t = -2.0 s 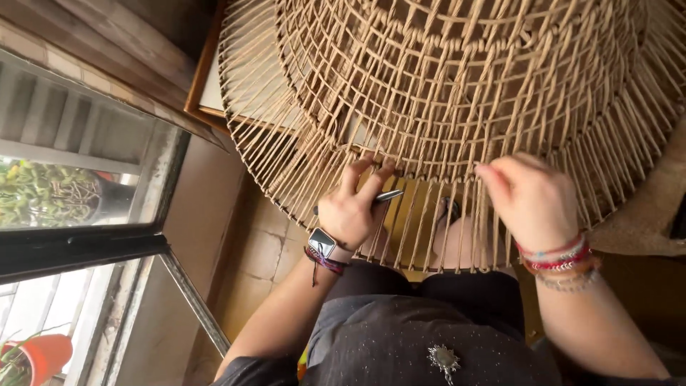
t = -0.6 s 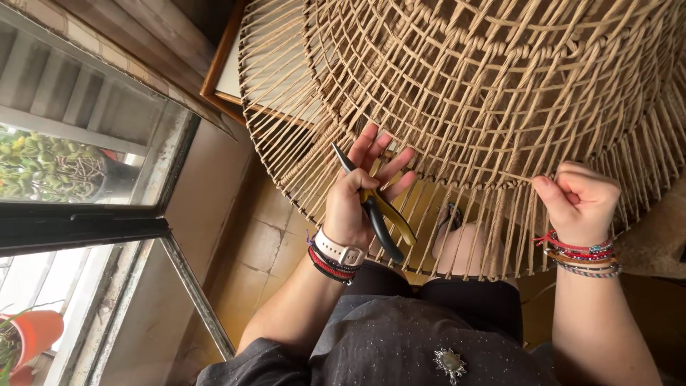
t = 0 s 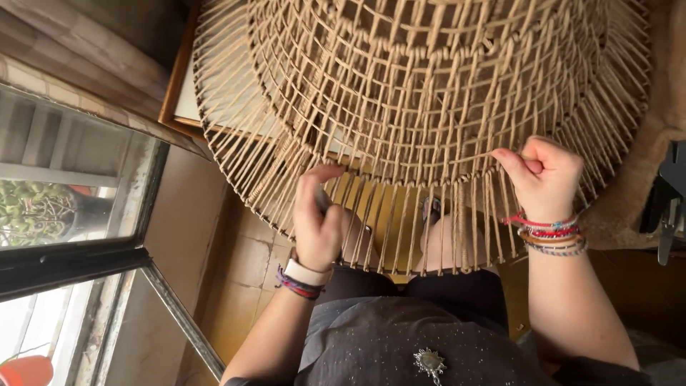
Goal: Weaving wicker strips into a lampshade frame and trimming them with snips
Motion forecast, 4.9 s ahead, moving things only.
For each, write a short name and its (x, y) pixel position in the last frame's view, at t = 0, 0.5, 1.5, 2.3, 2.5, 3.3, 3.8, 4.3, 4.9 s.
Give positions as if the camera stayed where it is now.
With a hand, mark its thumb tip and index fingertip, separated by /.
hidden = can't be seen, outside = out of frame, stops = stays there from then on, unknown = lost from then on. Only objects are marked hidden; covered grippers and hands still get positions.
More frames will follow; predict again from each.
woven wicker lampshade: (423, 107) (425, 106) (420, 63) (436, 95) (429, 104) stops
yellow and black needle-nose pliers: (323, 200) (332, 200) (320, 162) (248, 51) (256, 53) (374, 277) (357, 273) (368, 251) (346, 255)
long thin wicker strip: (477, 157) (481, 154) (433, 173) (433, 173) (433, 173) (446, 218) (389, 241) (265, 197) (279, 272)
left hand: (332, 206)/(341, 174) (330, 198)/(339, 166) (337, 152)/(328, 145) (262, 55)/(252, 39) (267, 48)/(259, 32) (373, 263)/(395, 224) (354, 274)/(355, 248) (379, 256)/(371, 244) (353, 201)/(371, 207)
right hand: (496, 149)/(536, 178) (507, 145)/(525, 169) (555, 58)/(561, 80) (527, 118)/(519, 141) (472, 145)/(473, 154) (473, 239)/(471, 232) (403, 257)/(406, 248) (411, 241)/(406, 234) (367, 303)/(375, 250)

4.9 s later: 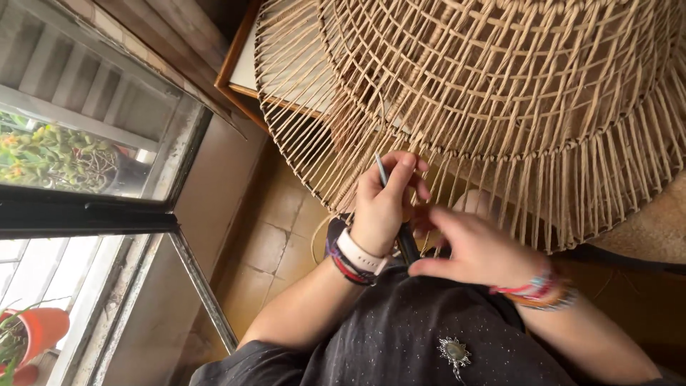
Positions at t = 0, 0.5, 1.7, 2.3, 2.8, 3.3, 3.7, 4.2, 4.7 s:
yellow and black needle-nose pliers: (397, 209) (444, 193) (482, 211) (439, 179) (520, 215) (469, 186) (525, 208) (498, 195) (506, 183)
long thin wicker strip: (319, 231) (249, 130) (242, 110) (242, 106) (437, 151) (260, 111) (455, 162) (270, 121) (265, 122)
left hand: (411, 156)/(426, 165) (352, 115)/(358, 129) (381, 130)/(407, 113) (418, 120)/(408, 113) (417, 138)/(416, 101) (433, 130)/(423, 126) (428, 149)/(436, 98) (454, 137)/(441, 136) (476, 161)/(455, 105)
right hand: (408, 263)/(418, 216) (450, 236)/(437, 228) (489, 245)/(488, 229) (447, 219)/(417, 199) (529, 242)/(532, 231) (473, 211)/(448, 210) (539, 224)/(541, 215) (508, 225)/(478, 211) (530, 198)/(529, 190)

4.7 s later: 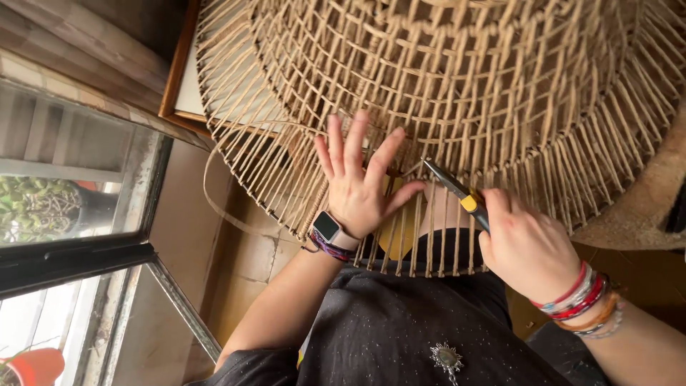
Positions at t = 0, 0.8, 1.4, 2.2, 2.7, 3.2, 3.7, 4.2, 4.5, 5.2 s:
woven wicker lampshade: (437, 105) (450, 106) (439, 105) (434, 115) (427, 112) (427, 105) (430, 109) (430, 109) (429, 107) (431, 118)
yellow and black needle-nose pliers: (467, 200) (482, 206) (572, 214) (392, 212) (399, 202) (395, 193) (396, 200) (400, 196) (399, 196) (327, 210)
long thin wicker strip: (212, 159) (233, 182) (461, 163) (226, 198) (453, 171) (440, 164) (499, 171) (501, 170) (445, 164) (467, 171)
left hand: (430, 187)/(399, 133) (445, 171)/(423, 168) (428, 184)/(420, 181) (409, 215)/(398, 197) (413, 203)/(397, 192) (409, 202)/(394, 189) (409, 203)/(397, 187) (411, 202)/(396, 192) (408, 201)/(395, 191) (303, 171)/(324, 196)
right hand: (492, 216)/(491, 206) (502, 236)/(469, 225) (583, 235)/(590, 212) (450, 168)/(472, 172) (487, 181)/(500, 174) (468, 170)/(477, 173) (551, 174)/(555, 178) (547, 180)/(550, 190) (462, 166)/(484, 179) (486, 165)/(532, 193)

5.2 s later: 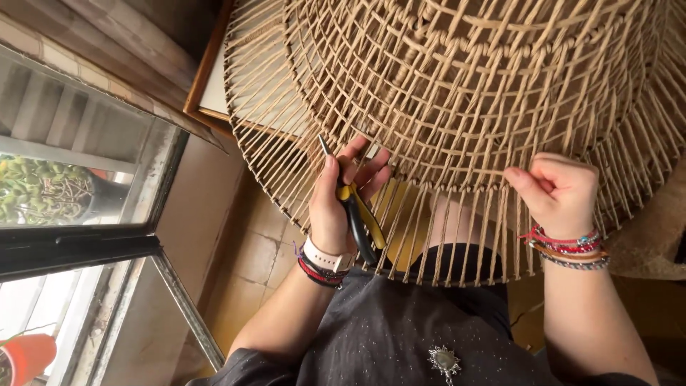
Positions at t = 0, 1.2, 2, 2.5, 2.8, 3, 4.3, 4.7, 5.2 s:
woven wicker lampshade: (461, 113) (489, 108) (489, 108) (489, 108) (489, 108) (489, 108) (476, 117) (483, 112) (494, 106)
yellow and black needle-nose pliers: (349, 197) (488, 247) (453, 259) (473, 249) (455, 229) (428, 219) (524, 221) (505, 212) (567, 226)
long thin wicker strip: (488, 170) (541, 165) (451, 210) (494, 187) (507, 188) (520, 198) (514, 220) (511, 265) (542, 288)
left hand: (330, 158)/(347, 183) (504, 249)/(517, 224) (473, 268)/(465, 244) (486, 252)/(481, 213) (482, 237)/(468, 233) (464, 216)/(462, 229) (467, 179)/(458, 190) (475, 176)/(465, 193) (530, 180)/(512, 171)
right hand: (507, 165)/(550, 196) (587, 240)/(585, 234) (489, 259)/(484, 252) (496, 236)/(477, 217) (490, 236)/(490, 231) (516, 226)/(514, 218) (538, 250)/(510, 244) (523, 243)/(490, 230) (578, 254)/(568, 234)

